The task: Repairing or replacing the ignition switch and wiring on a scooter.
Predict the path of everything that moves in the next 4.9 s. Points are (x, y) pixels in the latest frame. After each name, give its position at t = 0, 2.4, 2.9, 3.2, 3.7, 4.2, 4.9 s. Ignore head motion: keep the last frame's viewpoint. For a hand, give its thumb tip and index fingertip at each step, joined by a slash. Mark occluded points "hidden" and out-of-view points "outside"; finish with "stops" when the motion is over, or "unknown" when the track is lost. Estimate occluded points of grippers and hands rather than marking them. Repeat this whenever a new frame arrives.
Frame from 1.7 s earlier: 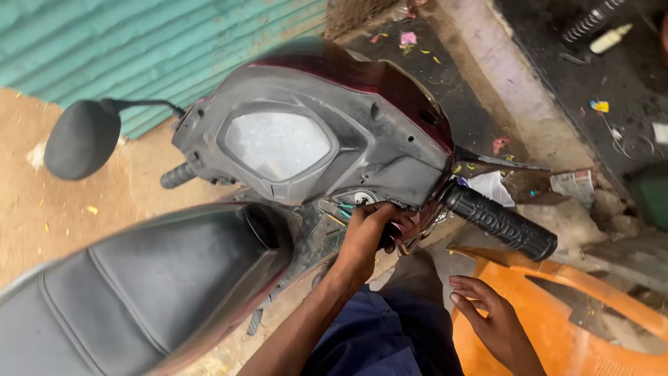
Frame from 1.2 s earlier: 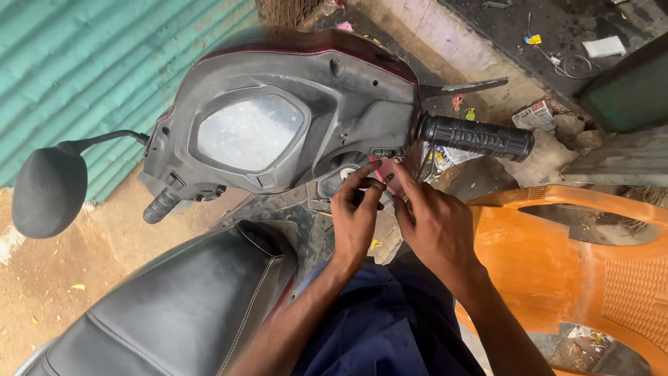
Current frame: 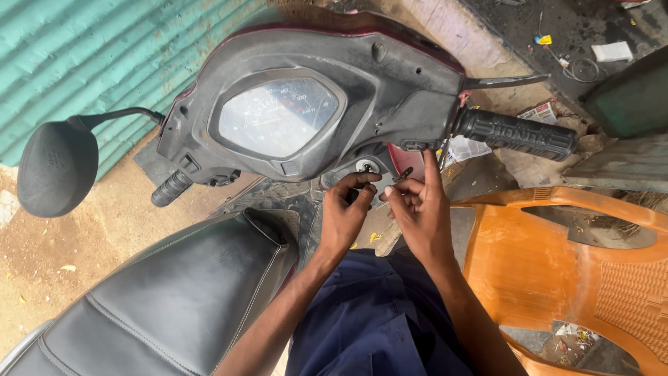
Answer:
teal-handled needle-nose pliers: hidden (351, 218) (448, 235) (465, 231) (473, 224) (482, 219) (482, 213)
small black switch: (353, 194) hidden (376, 216) (418, 224) hidden hidden (447, 232)
right hand: (388, 190)/(424, 147) (359, 229)/(357, 230) (483, 280)/(441, 252) (499, 270)/(453, 236) (504, 258)/(464, 234) (518, 247)/(477, 230) (522, 230)/(482, 223)

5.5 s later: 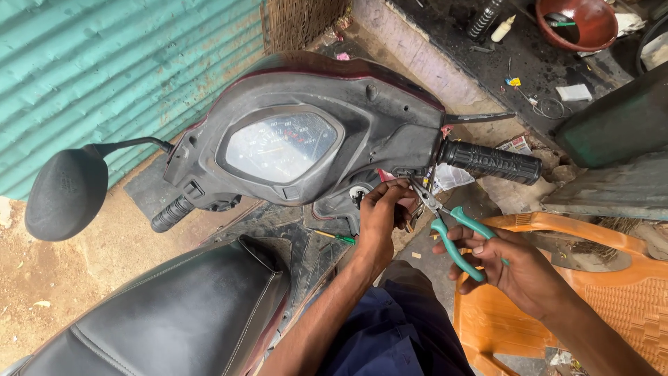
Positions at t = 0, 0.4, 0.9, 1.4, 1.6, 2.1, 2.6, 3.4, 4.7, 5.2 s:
teal-handled needle-nose pliers: (449, 223) (441, 219) (443, 219) (444, 222) (444, 220) (449, 213) (458, 226) (448, 270) hidden hidden
small black switch: (401, 214) (403, 217) (406, 216) (408, 218) (406, 217) (406, 213) (401, 210) (387, 212) hidden hidden
left hand: (400, 188)/(408, 189) (405, 192)/(414, 193) (410, 188)/(419, 192) (413, 188)/(421, 195) (412, 188)/(419, 193) (412, 187)/(420, 191) (400, 186)/(415, 187) (395, 188)/(404, 200) unknown
right hand: (481, 250)/(448, 236) (475, 242)/(438, 232) (476, 245)/(443, 236) (476, 249)/(437, 235) (477, 245)/(439, 233) (482, 232)/(451, 226) (491, 256)/(479, 248) (444, 296)/(450, 294) unknown

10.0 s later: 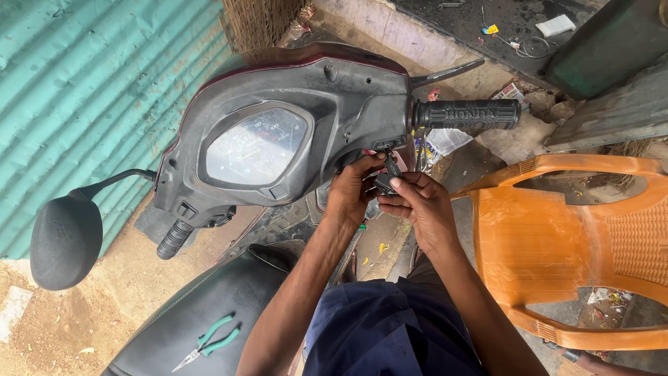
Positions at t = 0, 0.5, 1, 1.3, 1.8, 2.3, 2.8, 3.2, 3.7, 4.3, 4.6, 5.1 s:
left hand: (378, 157)/(382, 160) (380, 160)/(383, 163) (379, 161)/(385, 163) (374, 162)/(381, 163) (382, 172)/(378, 160) (387, 174)/(383, 166) (393, 179)/(383, 167) (383, 173)/(388, 171) (394, 182)/(392, 173) (391, 180)/(399, 176) (393, 178)/(405, 182) (396, 179)/(401, 175)
right hand: (398, 181)/(398, 178) (399, 177)/(396, 179) (398, 171)/(396, 176) (390, 185)/(399, 161) (392, 192)/(391, 153) (393, 193)/(394, 160) (397, 193)/(399, 162) (390, 194)/(397, 163) (393, 195)/(399, 168) (401, 190)/(400, 162) (397, 196)/(403, 167) (397, 201)/(411, 161)

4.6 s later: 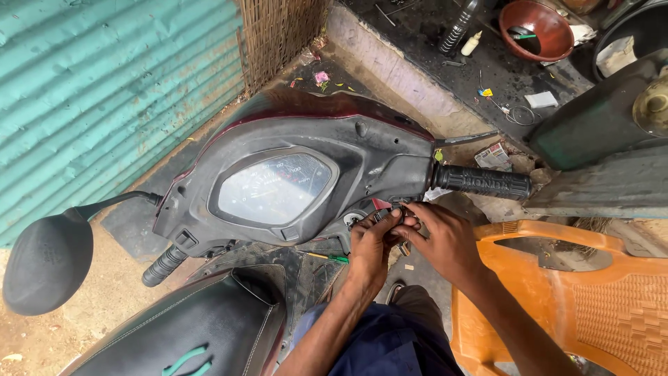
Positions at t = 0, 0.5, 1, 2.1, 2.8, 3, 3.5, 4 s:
small black switch: (383, 216) (384, 213) (391, 215) (399, 216) (395, 215) stops
left hand: (395, 212)/(406, 217) (396, 213)/(401, 209) (353, 234)/(363, 232) (193, 251)/(165, 228) (198, 245)/(180, 248) (196, 247)/(181, 255) (194, 248)/(178, 256) (201, 242)/(188, 228)

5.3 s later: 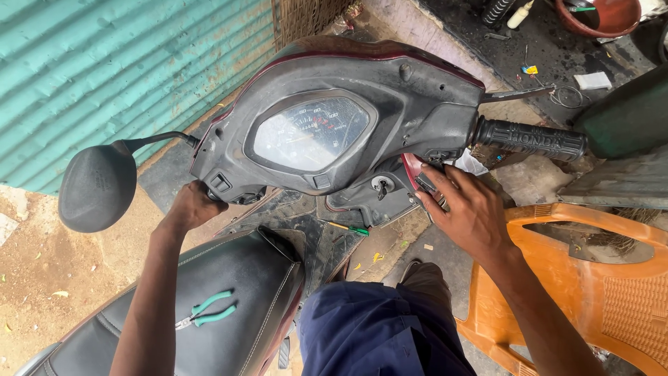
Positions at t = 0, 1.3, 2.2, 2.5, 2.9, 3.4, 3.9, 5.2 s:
left hand: (223, 208)/(215, 198) (230, 203)/(214, 192) (229, 204)/(211, 188) (230, 202)/(211, 188) (230, 202)/(209, 188) (230, 201)/(210, 189) (231, 199)/(215, 183) (203, 172)/(220, 171)
right hand: (421, 194)/(426, 167) (422, 192)/(424, 167) (422, 190)/(422, 165) (422, 191)/(422, 168) (421, 191)/(422, 165) (426, 196)/(441, 171) (506, 161)/(525, 138) (504, 151)/(523, 118)

